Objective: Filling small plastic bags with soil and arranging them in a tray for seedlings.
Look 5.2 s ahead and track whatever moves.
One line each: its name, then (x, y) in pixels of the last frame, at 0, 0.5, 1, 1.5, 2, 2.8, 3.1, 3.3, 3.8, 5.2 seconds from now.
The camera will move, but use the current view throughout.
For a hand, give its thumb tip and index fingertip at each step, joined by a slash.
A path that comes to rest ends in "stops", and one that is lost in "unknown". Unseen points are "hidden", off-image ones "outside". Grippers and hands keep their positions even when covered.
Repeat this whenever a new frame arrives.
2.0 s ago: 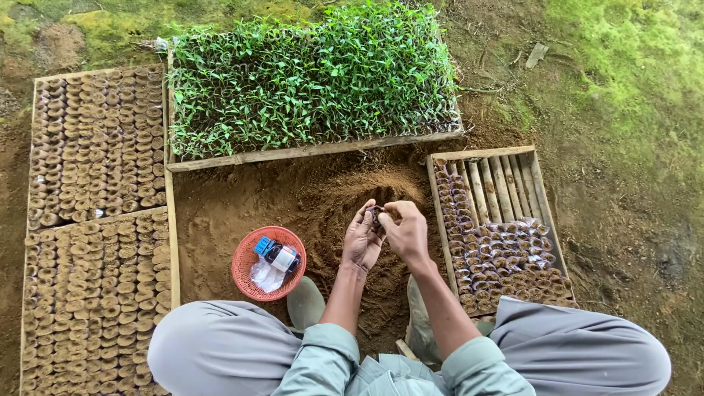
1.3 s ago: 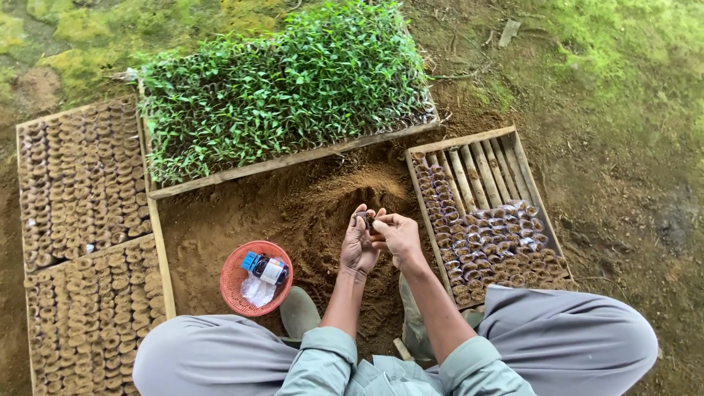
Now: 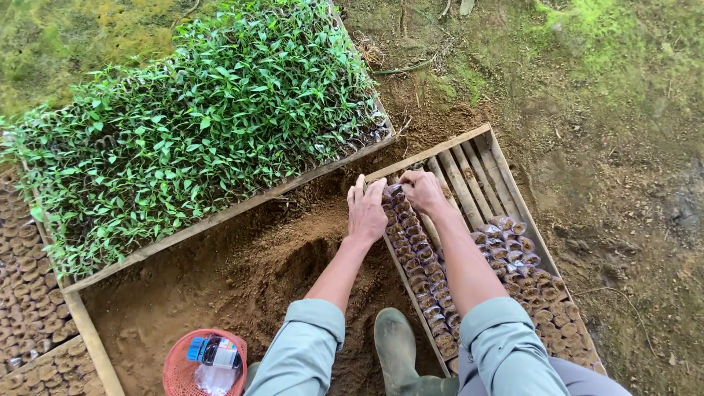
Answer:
small soil-filled plastic bag: (396, 191) (397, 193) (388, 191) (385, 190) (389, 188) (387, 176) hidden hidden hidden hidden
left hand: (372, 204)/(383, 181) (373, 201)/(390, 174) (370, 196)/(384, 166) (365, 195)/(379, 167) (364, 196)/(378, 168) (354, 222)/(361, 205) (345, 274)/(349, 271) (344, 294)/(341, 301) (307, 313)/(311, 308) (296, 308)/(298, 310)
right hand: (404, 187)/(398, 185) (399, 189)/(393, 187) (397, 186)/(383, 187) (394, 191)/(376, 186) (398, 189)/(377, 186) (396, 173)/(385, 165) (359, 232)/(356, 232) (336, 277)/(352, 283) (306, 299)/(311, 296) (251, 317)/(251, 319)

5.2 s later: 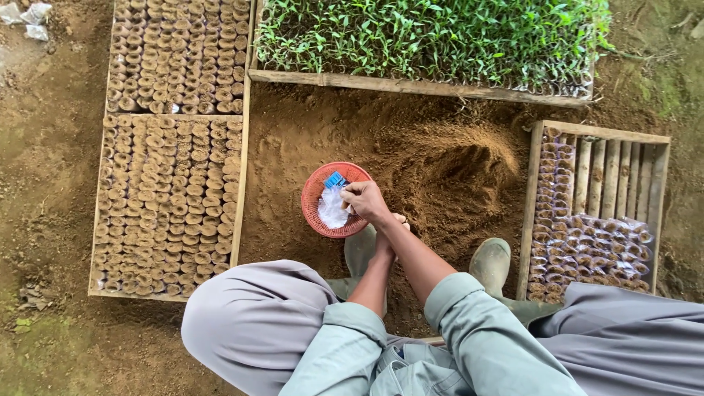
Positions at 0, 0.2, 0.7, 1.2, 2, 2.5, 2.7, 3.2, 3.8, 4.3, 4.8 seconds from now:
small clear plastic seedling bag: (336, 198) (339, 198) (394, 188) (433, 204) (449, 196) (450, 196) (450, 196) (453, 194) (456, 201) (462, 196) (461, 197)
left hand: (380, 207)/(379, 211) (387, 210)/(385, 214) (368, 198)/(383, 206) (425, 198)/(423, 202) (447, 194)/(444, 192) (447, 192)/(443, 191) (447, 193)/(442, 192) (449, 193)/(449, 193) (446, 192)/(446, 194) (467, 206)/(451, 179) (458, 198)/(459, 199)
right hand: (342, 194)/(340, 196) (345, 192)/(349, 198) (402, 185)/(399, 190) (445, 197)/(442, 206) (456, 193)/(450, 196) (465, 193)/(462, 195) (458, 192)/(459, 195) (463, 193)/(463, 195) (466, 195)/(471, 187) (473, 191)/(478, 187) (472, 189)/(471, 188)

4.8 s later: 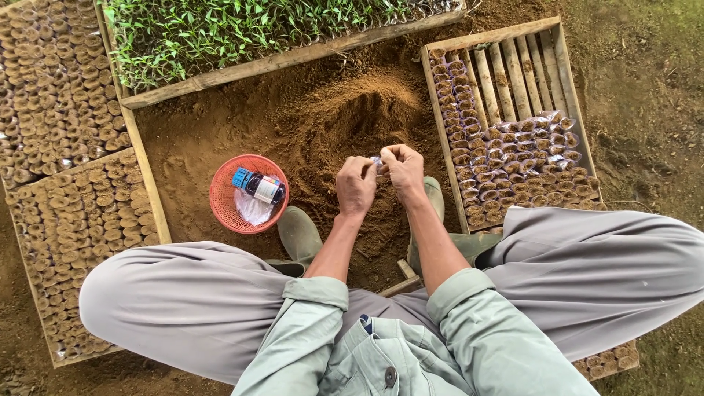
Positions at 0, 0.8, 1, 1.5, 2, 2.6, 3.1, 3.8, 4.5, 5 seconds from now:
small clear plastic seedling bag: (376, 163) (364, 165) (361, 163) (351, 161) (352, 160) (347, 167) (331, 174) (340, 168) (344, 170) (345, 170)
left hand: (374, 164)/(375, 165) (346, 161)/(353, 163) (339, 158)/(358, 165) (347, 161)/(349, 164) (341, 161)/(345, 163) (337, 161)/(339, 165) (320, 172)/(323, 178) (327, 165)/(330, 168) (333, 164)/(336, 167) (334, 164)/(338, 167)
right hand: (383, 151)/(383, 151) (373, 162)/(370, 159) (372, 159)/(370, 155) (351, 174)/(354, 168) (355, 171)/(359, 170) (351, 163)/(351, 156) (344, 186)/(349, 172) (364, 157)/(359, 156) (356, 165)/(351, 159) (359, 164)/(353, 155)

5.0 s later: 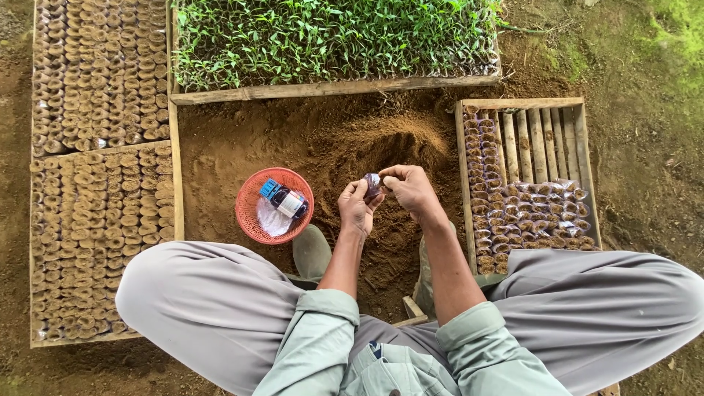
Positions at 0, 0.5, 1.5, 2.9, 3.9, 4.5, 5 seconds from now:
right hand: (388, 180)/(383, 172) (387, 181)/(382, 172) (383, 184)/(381, 184) (381, 187)/(379, 174) (377, 190)/(377, 186) (376, 188)/(377, 188) (398, 177)/(398, 173)

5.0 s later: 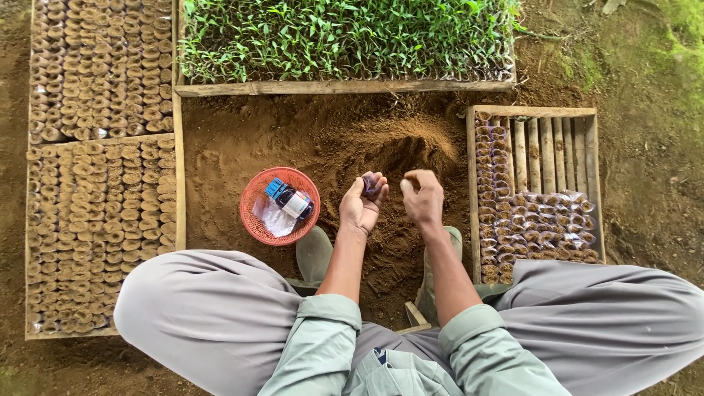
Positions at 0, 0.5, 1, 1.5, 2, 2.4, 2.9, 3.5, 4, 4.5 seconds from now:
small clear plastic seedling bag: (371, 186) (365, 187) (372, 185) (375, 188) (385, 191) (385, 191) (384, 193) (382, 192) (386, 190) (371, 184)
left hand: (357, 177)/(368, 172) (349, 176)/(361, 171) (357, 174)/(368, 171) (363, 176)/(373, 173) (371, 177)/(381, 178) (371, 177)/(382, 178) (371, 178)/(381, 179) (370, 178)/(381, 178) (376, 177)/(386, 177) (357, 174)/(369, 171)
right hand: (406, 180)/(405, 176) (363, 221)/(369, 194) (400, 182)/(397, 181) (385, 191)/(387, 184) (396, 184)/(393, 181) (400, 182)/(397, 175) (404, 187)/(390, 181) (401, 183)/(389, 170) (387, 179)/(385, 177) (373, 220)/(380, 220)

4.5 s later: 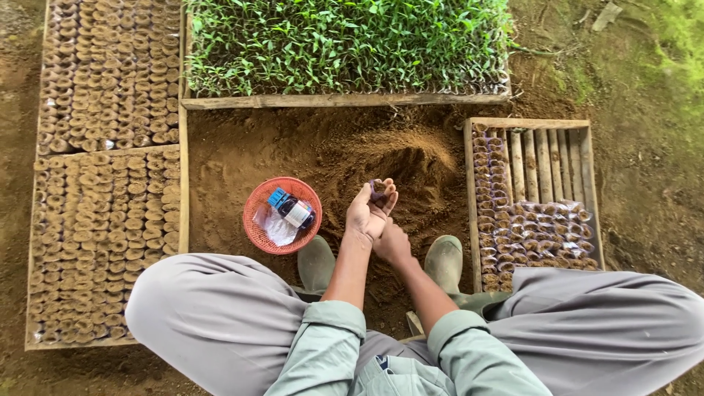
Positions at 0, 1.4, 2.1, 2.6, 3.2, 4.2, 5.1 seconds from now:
small clear plastic seedling bag: (378, 192) (390, 194) (392, 192) (401, 198) (389, 192) (396, 191) (400, 195)
left hand: (365, 182)/(377, 180) (378, 183)/(388, 179) (380, 182)/(394, 179) (393, 182)/(407, 175) (377, 182)/(392, 175) (382, 180)/(394, 171) (389, 181)/(399, 172)
right hand: (379, 229)/(386, 229) (405, 189)/(392, 183) (394, 189)/(393, 182) (403, 192)/(403, 192) (378, 240)/(385, 231) (415, 186)/(403, 175) (406, 184)/(406, 183)

